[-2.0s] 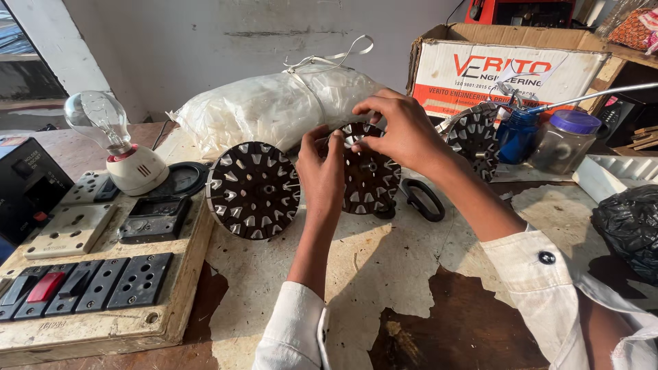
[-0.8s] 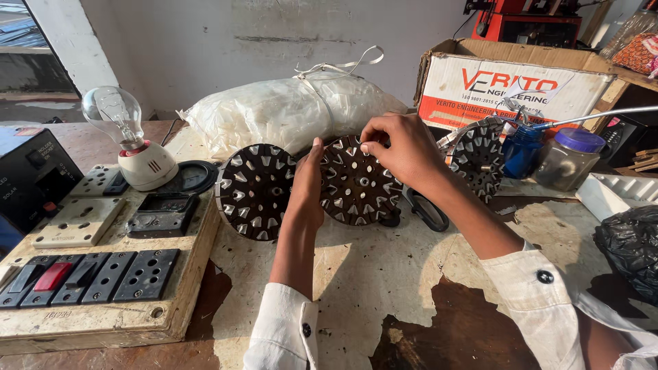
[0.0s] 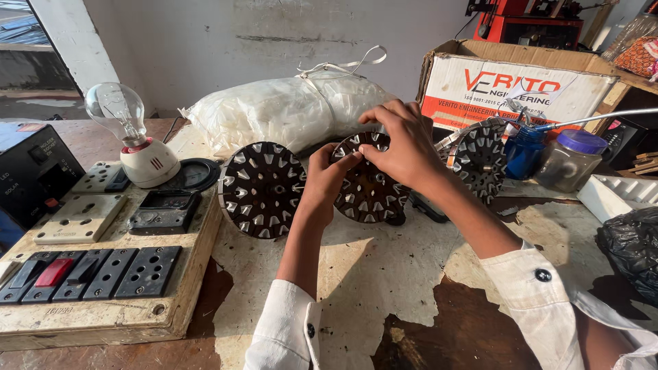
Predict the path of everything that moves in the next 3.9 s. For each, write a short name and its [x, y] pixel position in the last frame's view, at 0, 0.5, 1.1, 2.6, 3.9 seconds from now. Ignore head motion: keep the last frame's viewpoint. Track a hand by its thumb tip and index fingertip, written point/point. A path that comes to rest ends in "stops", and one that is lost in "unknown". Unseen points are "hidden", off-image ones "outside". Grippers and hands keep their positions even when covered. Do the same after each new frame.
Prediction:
round black slotted motor stator with white inserts: [368, 180] [371, 181] [371, 180] [450, 196] [395, 196]
left hand: [357, 154]/[354, 151] [351, 153]/[348, 151] [348, 152]/[349, 151] [437, 184]/[428, 165] [385, 149]/[374, 143]
right hand: [368, 150]/[371, 124] [361, 153]/[357, 142] [364, 152]/[357, 139] [446, 118]/[420, 151] [393, 133]/[384, 148]

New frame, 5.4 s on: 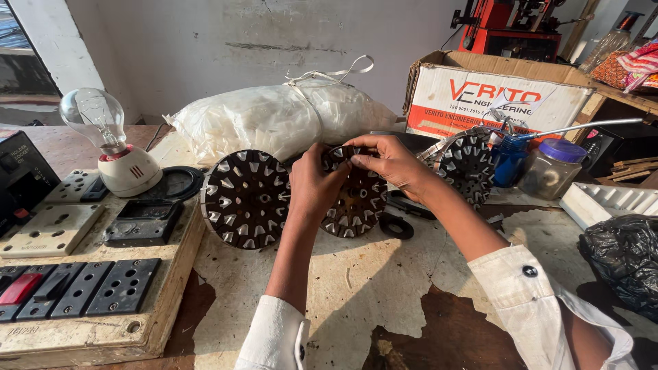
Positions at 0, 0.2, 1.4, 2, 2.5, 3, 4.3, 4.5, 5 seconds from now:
round black slotted motor stator with white inserts: [350, 193] [351, 193] [351, 191] [345, 194] [344, 195] [347, 192] [349, 184] [360, 184] [360, 184]
small white insulation paper piece: hidden hidden hidden hidden hidden hidden [347, 150] [357, 145] [342, 137]
left hand: [349, 164]/[330, 155] [346, 162]/[332, 158] [312, 150]/[342, 156] [332, 168]/[339, 161] [333, 170]/[338, 161] [320, 138]/[342, 161] [331, 153]/[312, 130] [350, 156]/[353, 135] [341, 142]/[335, 137]
right hand: [352, 160]/[342, 150] [353, 162]/[341, 150] [358, 168]/[367, 158] [351, 169]/[360, 163] [347, 165]/[358, 161] [354, 159]/[363, 157] [352, 153]/[357, 150] [363, 147]/[363, 149] [358, 150]/[347, 137]

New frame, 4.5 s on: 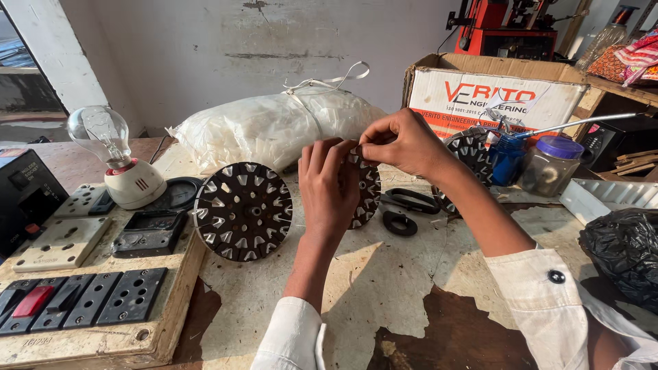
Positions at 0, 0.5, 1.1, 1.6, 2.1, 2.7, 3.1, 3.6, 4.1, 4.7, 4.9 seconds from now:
large scissors with black and grey handles: [391, 206] [391, 206] [391, 206] [390, 206] [388, 219] [380, 180] [368, 97] [386, 62] [336, 158] stops
small white insulation paper piece: [356, 150] [341, 143] [350, 152] [340, 147] [327, 137] [337, 143] [345, 146] [314, 129] [311, 128] stops
left hand: [349, 161]/[351, 141] [340, 148]/[334, 143] [344, 156]/[344, 143] [334, 146]/[332, 147] [327, 138]/[328, 141] [356, 168]/[352, 166] [341, 148]/[336, 145] [315, 127]/[317, 129] [299, 134]/[302, 132] [298, 136]/[301, 125] [296, 137]/[301, 126]
right hand: [362, 152]/[362, 154] [356, 155]/[346, 143] [356, 156]/[353, 161] [396, 218]/[384, 184] [389, 238]/[403, 221] [378, 186]/[382, 173] [409, 137]/[381, 122] [444, 100]/[354, 98] [409, 141]/[333, 195] [413, 150]/[339, 199] [417, 148]/[339, 196]

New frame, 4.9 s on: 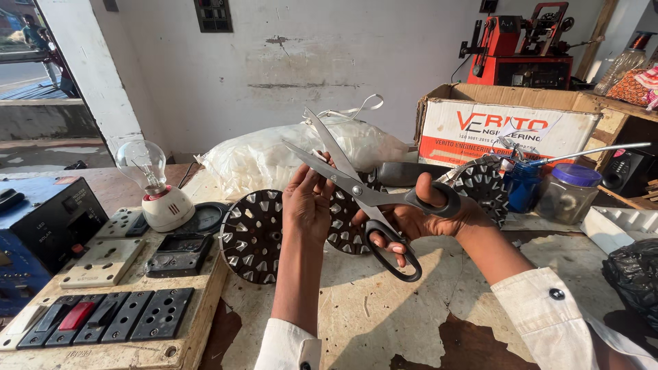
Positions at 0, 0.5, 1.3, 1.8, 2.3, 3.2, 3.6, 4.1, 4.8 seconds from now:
large scissors with black and grey handles: [357, 190] [353, 190] [345, 186] [341, 186] [340, 189] [336, 182] [335, 182] [331, 182] [325, 181]
small white insulation paper piece: [325, 157] [316, 153] [313, 156] [307, 157] [308, 156] hidden hidden hidden hidden
left hand: [314, 166]/[319, 155] [309, 157]/[315, 155] [308, 161]/[313, 157] [308, 162]/[311, 158] [310, 162]/[312, 156] [299, 159]/[300, 156] [297, 158]/[299, 152] stops
right hand: [430, 179]/[355, 223] [421, 184]/[357, 221] [408, 189]/[348, 215] [378, 208]/[347, 211] [388, 211]/[343, 220] [379, 204]/[348, 207] [381, 197]/[346, 208] [374, 212]/[348, 209] [367, 210]/[338, 210]

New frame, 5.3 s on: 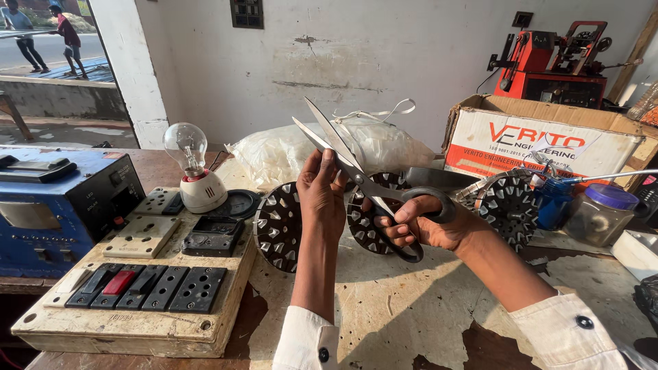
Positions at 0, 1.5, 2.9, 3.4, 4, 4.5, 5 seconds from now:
large scissors with black and grey handles: [360, 179] [355, 178] [350, 178] stops
right hand: [403, 217]/[370, 209] [407, 186]/[360, 211] [407, 189]/[355, 211] [399, 186]/[350, 211] [405, 184]/[349, 208] [404, 185]/[348, 210] [391, 189]/[349, 212]

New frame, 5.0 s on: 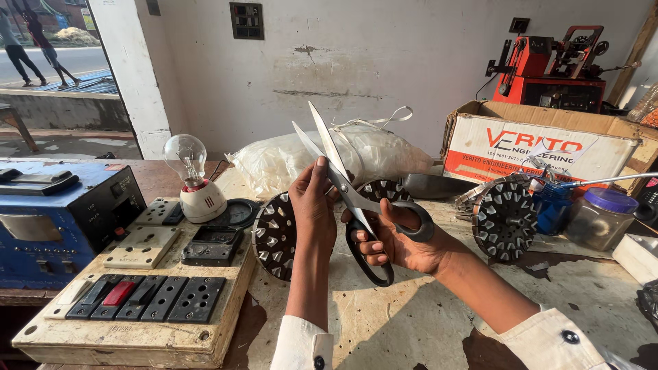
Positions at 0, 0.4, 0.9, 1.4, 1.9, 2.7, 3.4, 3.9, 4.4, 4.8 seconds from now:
right hand: [388, 197]/[347, 220] [393, 194]/[345, 221] [390, 193]/[345, 220] [391, 192]/[347, 220] [399, 184]/[343, 220] [394, 186]/[334, 222] [386, 189]/[337, 222] [406, 182]/[336, 222] [399, 188]/[336, 223] [382, 201]/[337, 228]

